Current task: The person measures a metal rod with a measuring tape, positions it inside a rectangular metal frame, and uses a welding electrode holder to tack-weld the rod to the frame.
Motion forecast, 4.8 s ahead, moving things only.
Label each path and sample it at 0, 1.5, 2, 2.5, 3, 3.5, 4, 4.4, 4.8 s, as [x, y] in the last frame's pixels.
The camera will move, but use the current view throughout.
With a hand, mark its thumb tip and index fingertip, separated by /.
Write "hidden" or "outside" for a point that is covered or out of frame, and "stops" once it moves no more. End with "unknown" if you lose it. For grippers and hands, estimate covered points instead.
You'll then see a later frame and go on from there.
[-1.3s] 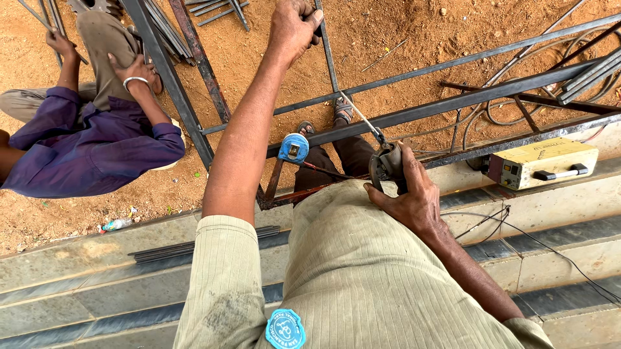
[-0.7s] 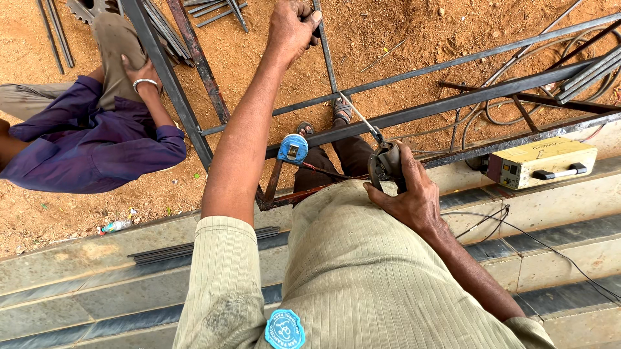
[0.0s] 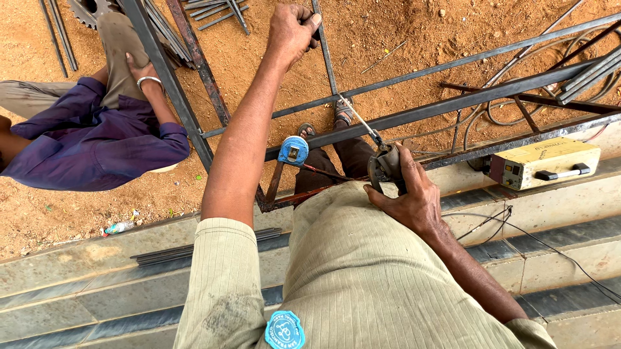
black welding electrode holder: [387, 164] [390, 165] [386, 165] [385, 164] [384, 166] [382, 165] [382, 164] [455, 158] [533, 159]
right hand: [369, 191]/[401, 142] [370, 191]/[403, 143] [367, 191]/[398, 140] [365, 191]/[396, 141] [367, 194]/[397, 143] [366, 191]/[395, 141] [366, 191]/[396, 140] [422, 167]/[472, 143] [502, 147]/[555, 166]

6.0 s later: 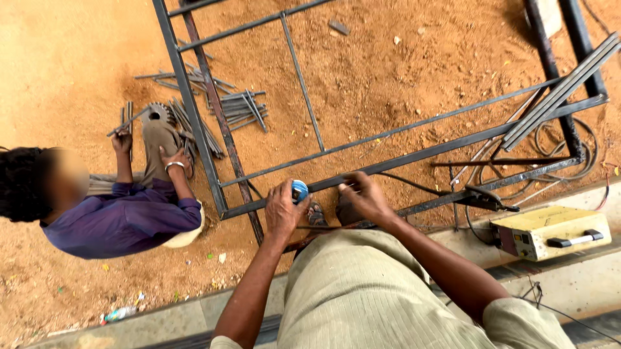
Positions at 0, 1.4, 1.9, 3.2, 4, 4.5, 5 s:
blue tape measure: [298, 191] [426, 129] [402, 113] [375, 110] [379, 110] [375, 115] [298, 204]
left hand: [312, 197]/[291, 179] [211, 171]/[217, 169] [234, 174]/[240, 172] [220, 174]/[225, 177] [221, 175]/[226, 177] [225, 177]/[231, 177] [299, 208]/[304, 205]
right hand: [342, 188]/[345, 176] [420, 136]/[412, 129] [408, 120]/[410, 116] [386, 125]/[385, 123] [387, 126]/[387, 125] [380, 129]/[378, 127] [312, 200]/[305, 185]

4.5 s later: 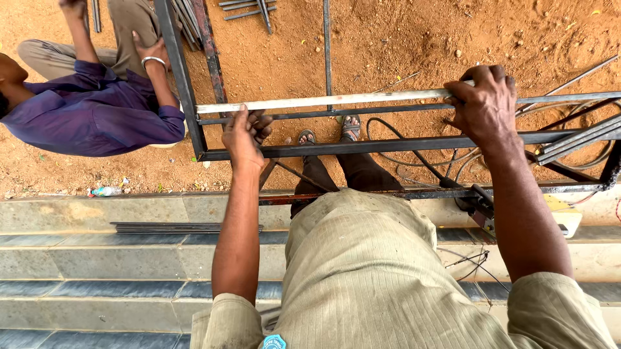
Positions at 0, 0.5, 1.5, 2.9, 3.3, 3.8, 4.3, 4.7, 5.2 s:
blue tape measure: [471, 90] [349, 202] [223, 152] [208, 175] stops
left hand: [244, 108]/[250, 109] [329, 175]/[332, 168] [248, 130]/[215, 119] [285, 114]/[276, 110] [283, 114]/[275, 113] [269, 105]/[260, 105] [255, 80]/[244, 80] [249, 88]/[243, 92] [241, 99]/[231, 104]
right hand: [448, 97]/[447, 93] [346, 168]/[343, 148] [383, 194]/[392, 171] [420, 176]/[430, 152] [431, 165]/[438, 142] [417, 147]/[426, 124] [414, 123]/[411, 106] [401, 144]/[401, 128] [398, 171]/[405, 153]

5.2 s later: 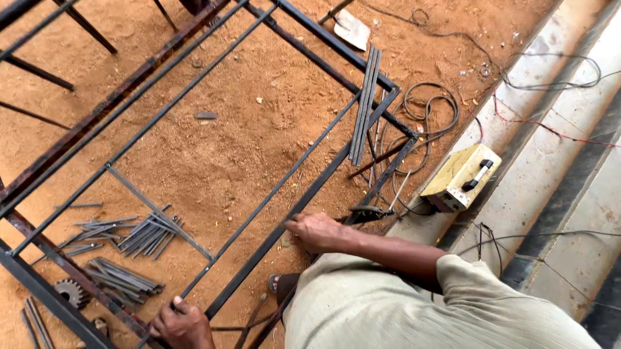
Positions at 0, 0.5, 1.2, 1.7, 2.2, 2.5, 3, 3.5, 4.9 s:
black welding electrode holder: [366, 214] [366, 214] [442, 159] [414, 139] [408, 142] [416, 147] [420, 141] stops
blue tape measure: outside outside outside outside outside outside outside outside [429, 190]
left hand: [175, 297]/[174, 305] [167, 296]/[168, 304] [154, 296]/[151, 306] [160, 299]/[161, 307] [166, 303]/[165, 307] [176, 298]/[167, 301] [192, 310]/[158, 334] [192, 326]/[162, 348] [346, 117]/[336, 124]
right hand: [292, 243]/[289, 228] [356, 233]/[363, 229] [426, 164]/[435, 159] [402, 142]/[410, 140] [400, 144]/[405, 143] [407, 148]/[415, 145] [408, 144]/[418, 138] [383, 152]/[384, 143] [415, 200]/[421, 187]

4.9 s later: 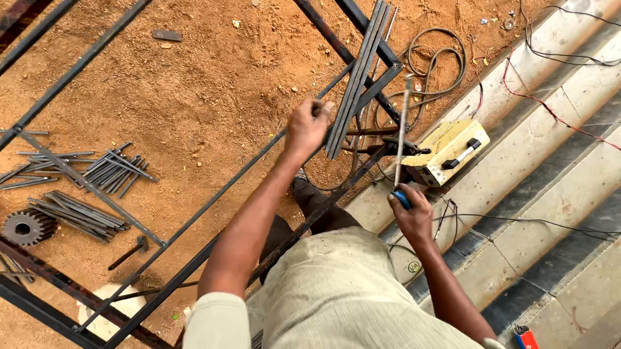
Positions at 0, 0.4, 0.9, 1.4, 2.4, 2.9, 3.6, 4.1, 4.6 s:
blue tape measure: [402, 199] [406, 201] [399, 187] [371, 173] [228, 172] [147, 76] [128, 57] [121, 60] [121, 60]
thin square metal rod: [355, 81] [355, 77] [319, 86] [184, 184] [130, 179] [116, 172] stops
left hand: [331, 104]/[320, 109] [359, 93]/[345, 87] [318, 97]/[318, 104] [194, 179]/[197, 185] [147, 176]/[141, 177] [142, 173]/[132, 175] stops
right hand: [389, 199]/[397, 186] [393, 200]/[400, 193] [387, 187]/[395, 177] [364, 172]/[368, 157] [244, 169]/[243, 156] [177, 78]/[172, 74] [160, 62]/[155, 59] [150, 65]/[147, 63] [146, 66]/[144, 63]

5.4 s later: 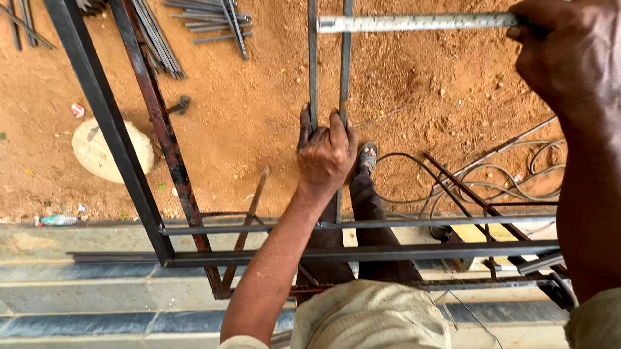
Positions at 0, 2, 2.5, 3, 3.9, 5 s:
black welding electrode holder: [558, 293] [558, 293] [558, 293] [558, 293] [558, 293] [602, 305]
blue tape measure: [543, 19] [335, 260] stops
thin square metal rod: [343, 103] [335, 99] [336, 100] [340, 101] [322, 113] [327, 102]
left hand: [347, 126]/[333, 113] [339, 118]/[327, 107] [342, 118]/[328, 107] [342, 121]/[330, 110] [318, 125]/[321, 124] [332, 105]/[319, 99]

